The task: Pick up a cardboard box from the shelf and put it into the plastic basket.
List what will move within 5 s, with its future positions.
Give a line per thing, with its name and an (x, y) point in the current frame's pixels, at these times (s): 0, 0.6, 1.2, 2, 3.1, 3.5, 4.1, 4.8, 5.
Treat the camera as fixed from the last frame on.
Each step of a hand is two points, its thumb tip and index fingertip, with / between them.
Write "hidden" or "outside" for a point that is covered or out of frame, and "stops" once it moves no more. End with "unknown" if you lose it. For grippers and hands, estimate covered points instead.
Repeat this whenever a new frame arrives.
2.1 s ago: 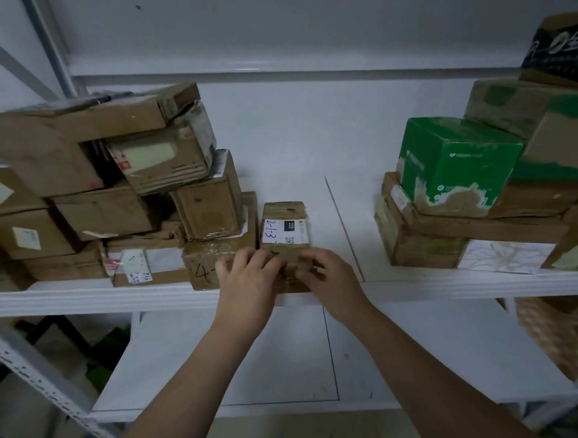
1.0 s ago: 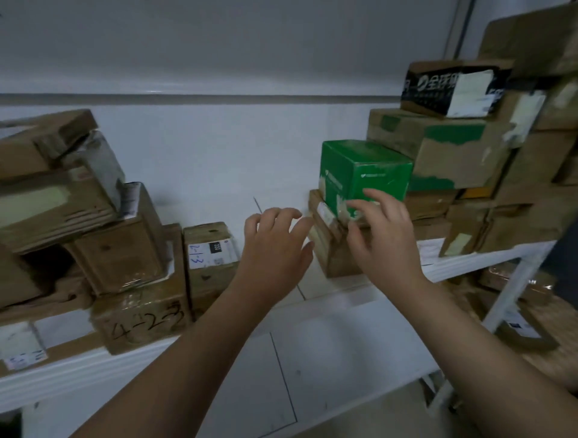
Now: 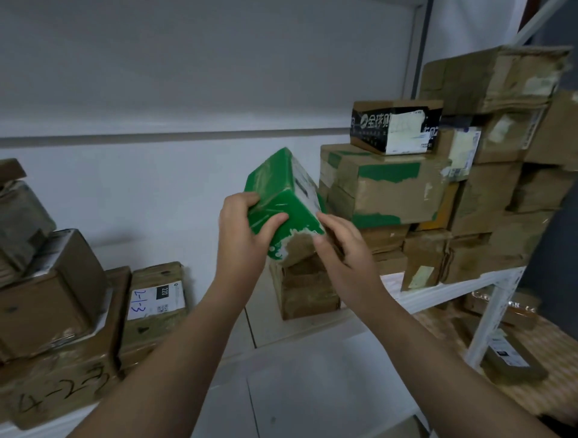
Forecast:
green cardboard box: (285, 206) (241, 219) (206, 237) (320, 340) outside outside outside outside outside
left hand: (280, 213)/(259, 198) (214, 269)/(196, 235) (171, 292)/(148, 246) (264, 436)/(237, 357) outside outside outside outside outside
right hand: (316, 232)/(314, 210) (259, 263)/(278, 211) (204, 272)/(236, 222) (310, 419)/(368, 385) outside outside outside outside outside

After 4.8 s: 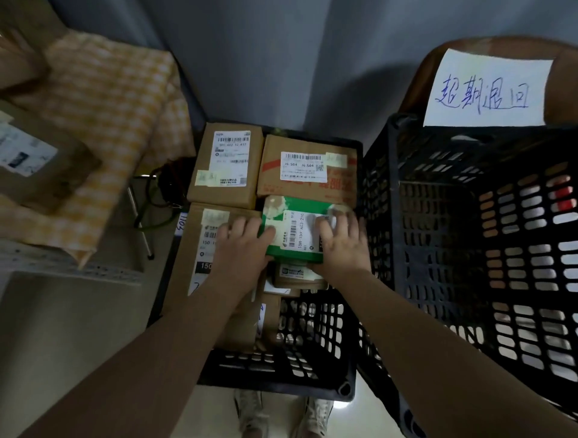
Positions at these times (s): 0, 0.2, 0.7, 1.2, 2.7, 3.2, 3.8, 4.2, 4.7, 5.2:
green cardboard box: (304, 229) (303, 231) (295, 241) (295, 241) hidden hidden hidden hidden hidden hidden
left hand: (261, 265)/(262, 235) (273, 260)/(270, 222) (225, 285)/(214, 241) unknown
right hand: (302, 261)/(321, 213) (300, 262)/(321, 217) (334, 269)/(309, 213) unknown

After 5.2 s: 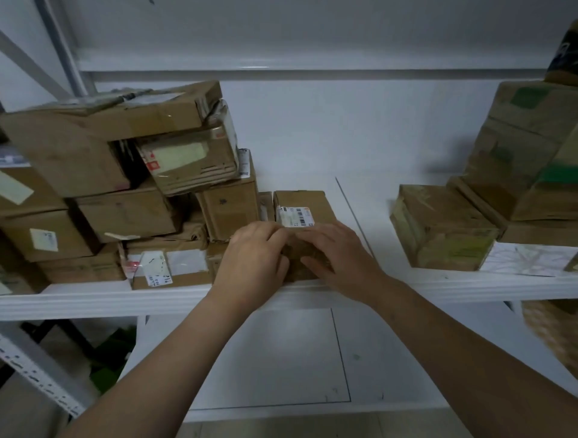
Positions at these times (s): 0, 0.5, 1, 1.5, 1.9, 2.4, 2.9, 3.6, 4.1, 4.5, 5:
flat brown cardboard box: (304, 221) (328, 229) stops
brown box with red 4-3-41 writing: (443, 228) (443, 228) (441, 221) (411, 212) (406, 197) (414, 173) (411, 163) (329, 137) (306, 184) (305, 195) (286, 194)
left hand: (278, 253)/(287, 237) (386, 257)/(395, 239) (449, 248)/(439, 213) (439, 224)/(409, 203) (446, 209)/(391, 206) (402, 208)/(378, 191) (379, 197)/(382, 189) (333, 200)/(322, 140) (298, 194)/(290, 174) (305, 190)/(298, 176) (459, 143)/(452, 127)
right hand: (302, 256)/(295, 235) (431, 258)/(425, 241) (478, 266)/(488, 231) (452, 224)/(459, 205) (468, 220)/(454, 215) (438, 214)/(447, 189) (437, 219)/(456, 173) (366, 170)/(394, 131) (322, 194)/(328, 163) (329, 199)/(338, 159) (515, 148)/(514, 131)

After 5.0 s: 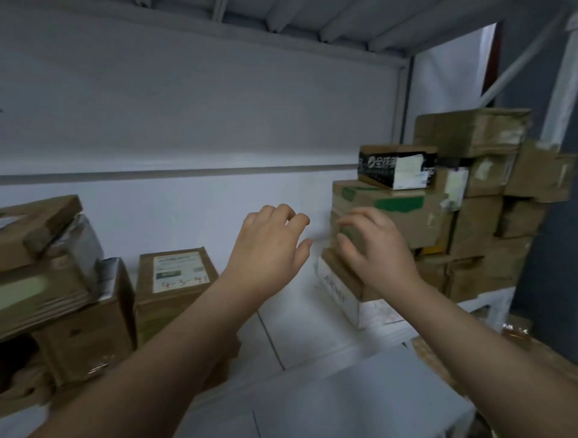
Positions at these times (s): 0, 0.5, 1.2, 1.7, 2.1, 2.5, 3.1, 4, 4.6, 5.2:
small box with black printed tape: (397, 167) (394, 167) (381, 131) (328, 164) (312, 205) (301, 204) (287, 225) (176, 220) (176, 245) (160, 249)
left hand: (304, 239)/(297, 227) (419, 176)/(406, 141) (441, 146)/(408, 131) (343, 172)/(333, 167) (273, 191)/(293, 200) (295, 203)/(289, 191) (257, 197)/(285, 209) (141, 254)/(153, 215) (144, 261)/(146, 238) (301, 243)/(298, 221)
right hand: (341, 238)/(339, 225) (438, 194)/(440, 168) (451, 148)/(448, 128) (406, 169)/(419, 138) (354, 197)/(361, 172) (338, 192)/(345, 171) (335, 184)/(319, 192) (180, 243)/(194, 196) (177, 257)/(189, 209) (344, 226)/(338, 213)

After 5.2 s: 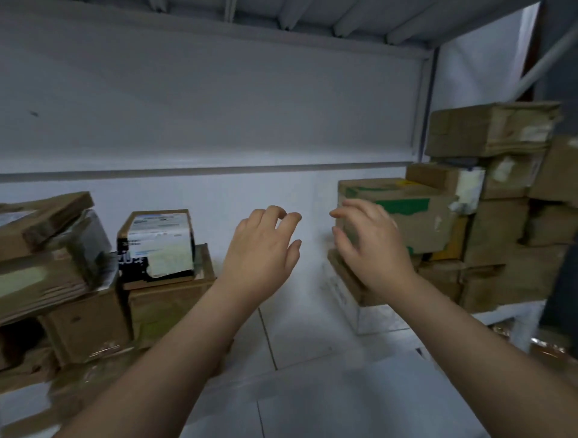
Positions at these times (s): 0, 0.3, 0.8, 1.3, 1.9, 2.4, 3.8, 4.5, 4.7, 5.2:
brown box with green patches: (397, 215) (392, 217) (392, 210) (338, 184) (285, 264) (317, 288) (336, 320) outside outside outside
left hand: (292, 244)/(291, 222) (384, 229)/(375, 191) (401, 199)/(381, 187) (311, 234)/(289, 209) (291, 260)/(245, 242) (328, 331)/(260, 264) (302, 357)/(279, 319) outside outside outside
right hand: (336, 228)/(332, 215) (427, 230)/(431, 203) (440, 228)/(454, 190) (415, 217)/(416, 212) (330, 328)/(348, 245) (327, 339)/(342, 267) (410, 346)/(405, 298) outside outside outside

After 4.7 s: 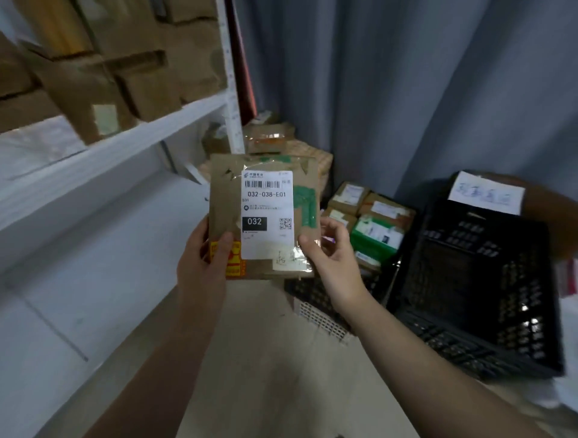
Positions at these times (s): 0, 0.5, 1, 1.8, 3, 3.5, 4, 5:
brown box with green patches: (265, 216) (376, 241) (371, 248) (367, 265) (382, 257) hidden hidden hidden
plain brown taped box: (14, 68) (14, 68) (14, 68) (14, 68) (14, 68) (14, 68) outside outside
left hand: (226, 233)/(213, 211) (356, 234)/(340, 227) (355, 239)/(348, 233) (354, 258)/(354, 244) (275, 188)/(276, 169) (21, 140)/outside outside outside
right hand: (300, 236)/(312, 220) (396, 257)/(404, 255) (387, 258)/(398, 258) (381, 283)/(385, 265) (327, 178)/(322, 173) (69, 107)/(57, 85) outside outside

